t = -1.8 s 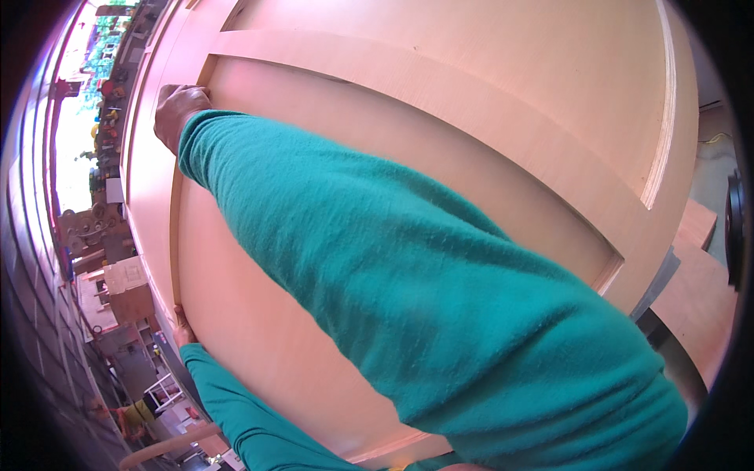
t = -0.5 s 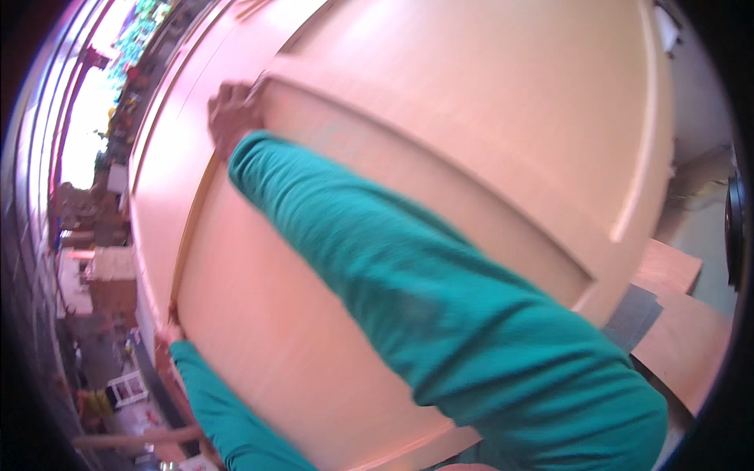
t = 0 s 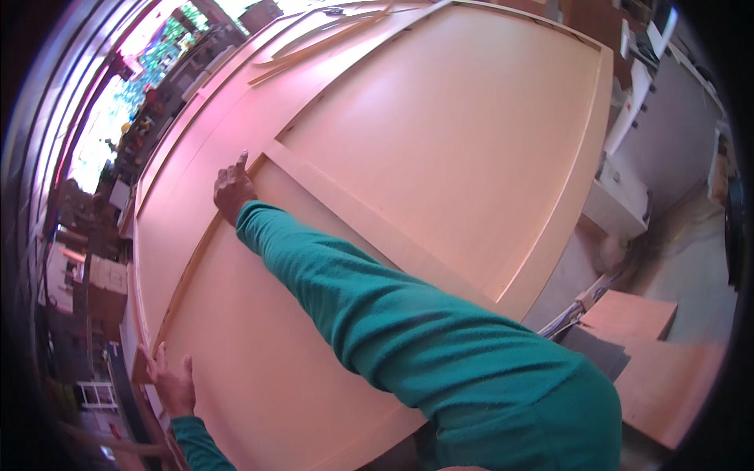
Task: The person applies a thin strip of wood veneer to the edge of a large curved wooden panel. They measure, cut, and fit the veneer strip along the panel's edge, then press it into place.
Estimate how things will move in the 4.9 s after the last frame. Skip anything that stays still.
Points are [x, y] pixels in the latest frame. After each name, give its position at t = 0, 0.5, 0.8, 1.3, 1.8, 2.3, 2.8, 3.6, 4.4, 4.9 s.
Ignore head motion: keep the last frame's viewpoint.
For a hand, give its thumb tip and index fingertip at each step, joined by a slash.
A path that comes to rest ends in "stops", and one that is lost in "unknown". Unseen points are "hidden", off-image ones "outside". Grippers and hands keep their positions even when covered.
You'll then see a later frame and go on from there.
long veneer strip: [194, 261] [190, 206] [388, 99] [623, 65] [557, 14] [535, 18] [504, 22] [530, 18] [534, 6] outside
left hand: [187, 359]/[158, 342] [297, 450]/[245, 434] [281, 446]/[248, 427] [254, 441]/[235, 441] [475, 199]/[440, 212] [490, 165]/[459, 177] [449, 218]/[413, 238] [564, 103]/[544, 118] [570, 94]/[557, 92] outside
right hand: [229, 185]/[232, 174] [269, 77]/[269, 63] unknown

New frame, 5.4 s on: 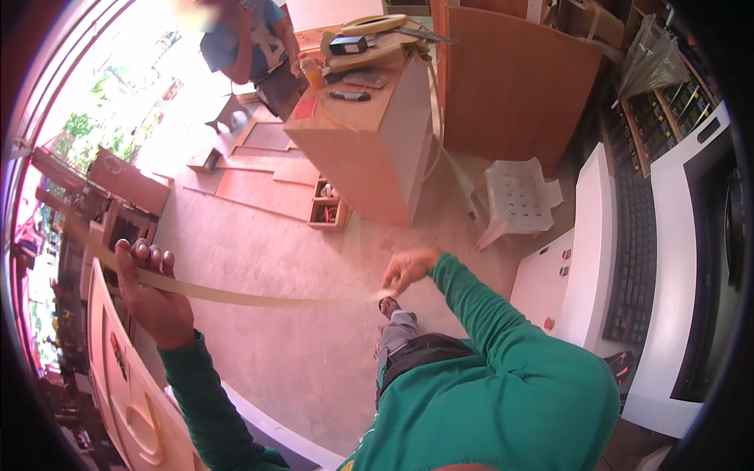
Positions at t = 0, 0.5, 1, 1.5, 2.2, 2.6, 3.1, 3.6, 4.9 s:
long veneer strip: [224, 296] [245, 229] [278, 177] [307, 177] [276, 161] [283, 138] [333, 132] [367, 119] [364, 124]
short veneer offcut: [333, 119] [333, 119] [333, 119] [341, 111] [368, 37] [383, 36] [383, 36] [383, 36] hidden
left hand: [118, 253]/[131, 241] [210, 215]/[235, 209] [258, 165]/[280, 172] [286, 168]/[301, 177] [257, 150]/[274, 157] [262, 128]/[275, 135] [308, 114]/[321, 137] [366, 117]/[366, 127] [347, 140]/[343, 136]
right hand: [393, 297]/[384, 289] [433, 212]/[430, 211] [352, 134]/[359, 125] [365, 121]/[367, 123] [382, 25]/[386, 25] [449, 116]/[453, 122] [453, 110]/[447, 113] [445, 150]/[442, 155] unknown

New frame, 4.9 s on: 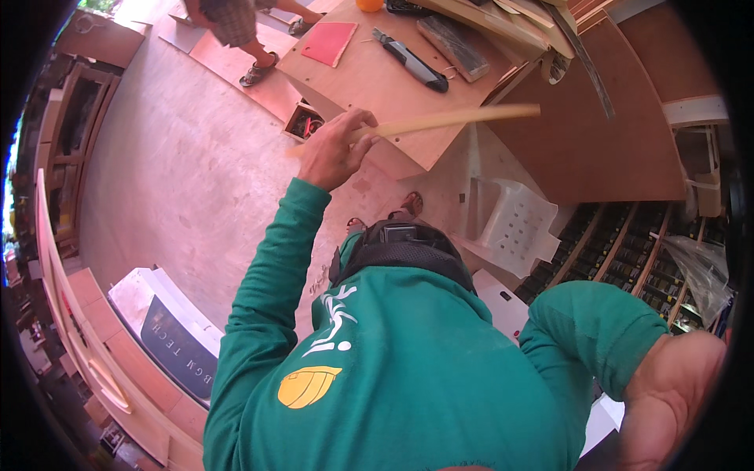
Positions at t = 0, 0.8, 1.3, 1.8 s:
long veneer strip: [412, 124] [383, 128] [397, 127] [396, 127]
yellow pencil: hidden hidden [481, 141] [438, 135]
left hand: [375, 138]/[371, 123] [377, 139]/[387, 124] [373, 138]/[393, 124] [374, 138]/[394, 121]

